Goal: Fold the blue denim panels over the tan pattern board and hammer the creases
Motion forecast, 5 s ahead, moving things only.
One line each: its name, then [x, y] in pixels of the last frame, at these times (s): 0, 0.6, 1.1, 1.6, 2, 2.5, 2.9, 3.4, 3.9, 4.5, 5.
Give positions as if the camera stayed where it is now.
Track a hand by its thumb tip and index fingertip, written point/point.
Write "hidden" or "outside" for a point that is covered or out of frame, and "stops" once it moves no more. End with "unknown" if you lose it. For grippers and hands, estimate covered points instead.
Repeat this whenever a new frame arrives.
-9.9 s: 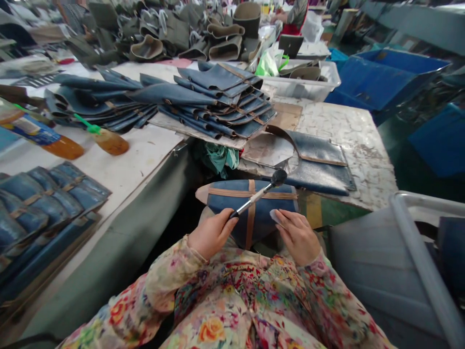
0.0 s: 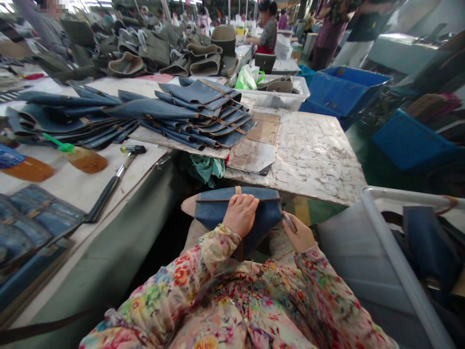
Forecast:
small gray creasing tool: [289, 222] [292, 220] [285, 198] [266, 203] [247, 202] [244, 205] [244, 205] [243, 205] [243, 205] [240, 203] [242, 200]
left hand: [255, 209]/[259, 204] [280, 214]/[278, 202] [276, 212]/[275, 202] [260, 211]/[261, 201] [242, 211]/[243, 201] [234, 223]/[237, 207] [232, 222]/[235, 208] [231, 207]/[231, 204] [234, 209]/[237, 207] [235, 213]/[237, 207] [226, 215]/[231, 205]
right hand: [285, 223]/[280, 214] [287, 220]/[284, 209] [287, 206]/[282, 196] [269, 210]/[264, 202] [250, 210]/[246, 202] [249, 210]/[243, 202] [248, 208]/[241, 202] [248, 209]/[241, 203] [246, 208]/[240, 204] [243, 207]/[238, 203] [247, 205]/[240, 199]

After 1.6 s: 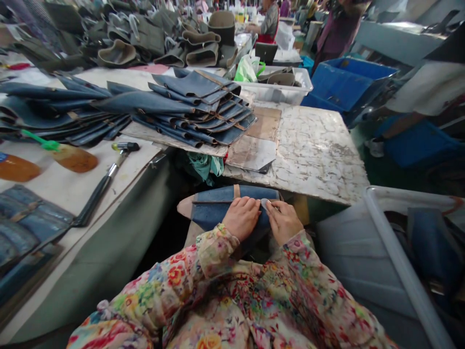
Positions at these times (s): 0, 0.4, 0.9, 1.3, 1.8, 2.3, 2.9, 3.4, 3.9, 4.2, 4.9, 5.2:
blue denim panel with tan strips: [234, 209] [236, 215] [236, 218] [236, 219] [236, 219] [236, 218] [236, 212] [236, 217] stops
small gray creasing tool: [266, 205] [246, 204] [243, 206] [243, 207] [242, 207] [242, 206] [239, 204] [241, 201] [227, 206] [213, 206] [197, 205] [225, 205]
left hand: [260, 213]/[260, 203] [241, 213]/[243, 203] [233, 226]/[236, 209] [230, 225]/[233, 210] [229, 210]/[229, 206] [232, 211]/[236, 209] [234, 216]/[236, 209] [224, 217]/[229, 207] [218, 219]/[222, 206] [206, 217]/[209, 206] [193, 217]/[193, 204] [196, 216]/[201, 205]
right hand: [269, 212]/[264, 204] [250, 212]/[245, 204] [248, 212]/[242, 204] [247, 210]/[240, 203] [247, 211]/[240, 205] [245, 210]/[239, 206] [243, 209]/[237, 204] [246, 206]/[239, 200] [231, 212]/[224, 206] [217, 211]/[210, 206] [203, 211]/[196, 207] [231, 210]/[223, 207]

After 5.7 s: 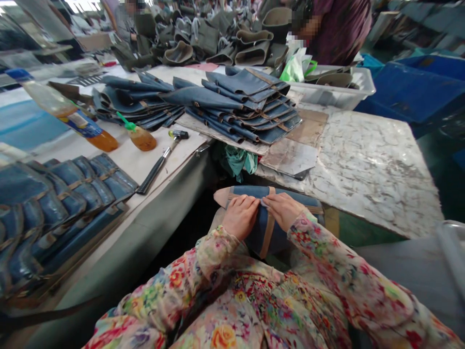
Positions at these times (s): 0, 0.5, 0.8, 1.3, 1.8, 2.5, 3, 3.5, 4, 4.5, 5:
small hammer with black grip: [163, 158] [163, 158] [166, 154] [201, 175] [246, 202] [248, 216] [274, 218] [300, 226] [225, 213] [206, 213] [156, 148]
small gray creasing tool: [263, 202] [273, 202] [297, 214] [301, 223] [302, 223] [301, 222] [303, 231] [303, 234] [301, 230] [298, 229] [303, 225]
left hand: [257, 211]/[260, 202] [234, 205]/[237, 200] [166, 172]/[164, 164] unknown
right hand: [270, 208]/[260, 201] [281, 210]/[272, 202] [302, 223]/[295, 209] [304, 233]/[299, 217] [305, 233]/[301, 217] [306, 235]/[302, 219] [309, 243]/[302, 226] [307, 245]/[302, 227] [305, 243]/[303, 225] [301, 243]/[301, 224] [305, 237]/[310, 217]

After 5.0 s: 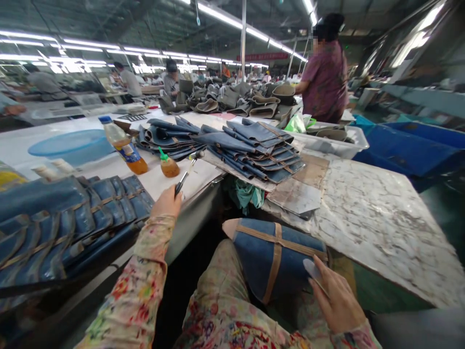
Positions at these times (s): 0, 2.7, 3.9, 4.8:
small hammer with black grip: [184, 177] [180, 186] stops
blue denim panel with tan strips: hidden hidden [229, 153] [287, 115]
small gray creasing tool: [311, 268] [355, 255] [266, 218] [265, 218]
left hand: [185, 192]/[182, 188] [271, 221]/[272, 219] [248, 165]/[248, 168] [277, 92]/[275, 92]
right hand: [314, 282]/[318, 259] [347, 254]/[331, 239] [276, 223]/[270, 220] [276, 224]/[269, 220]

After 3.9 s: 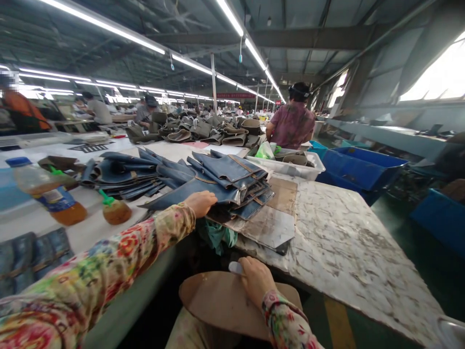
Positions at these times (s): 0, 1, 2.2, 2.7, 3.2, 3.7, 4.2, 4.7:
blue denim panel with tan strips: [190, 192] [247, 151] [343, 198] [281, 228] [216, 233] [247, 315] [250, 340] [250, 316]
small gray creasing tool: [235, 268] [234, 267] [392, 275] [365, 260] [325, 238] [291, 265] outside outside
left hand: [212, 203]/[213, 206] [234, 131]/[233, 131] [364, 93]/[320, 116] [255, 155]/[250, 157] [131, 234]/[138, 226] [192, 311]/[198, 295] [212, 308]/[223, 290] [275, 338]/[281, 308]
right hand: [246, 273]/[240, 270] [248, 274]/[240, 269] [362, 266]/[374, 249] unknown

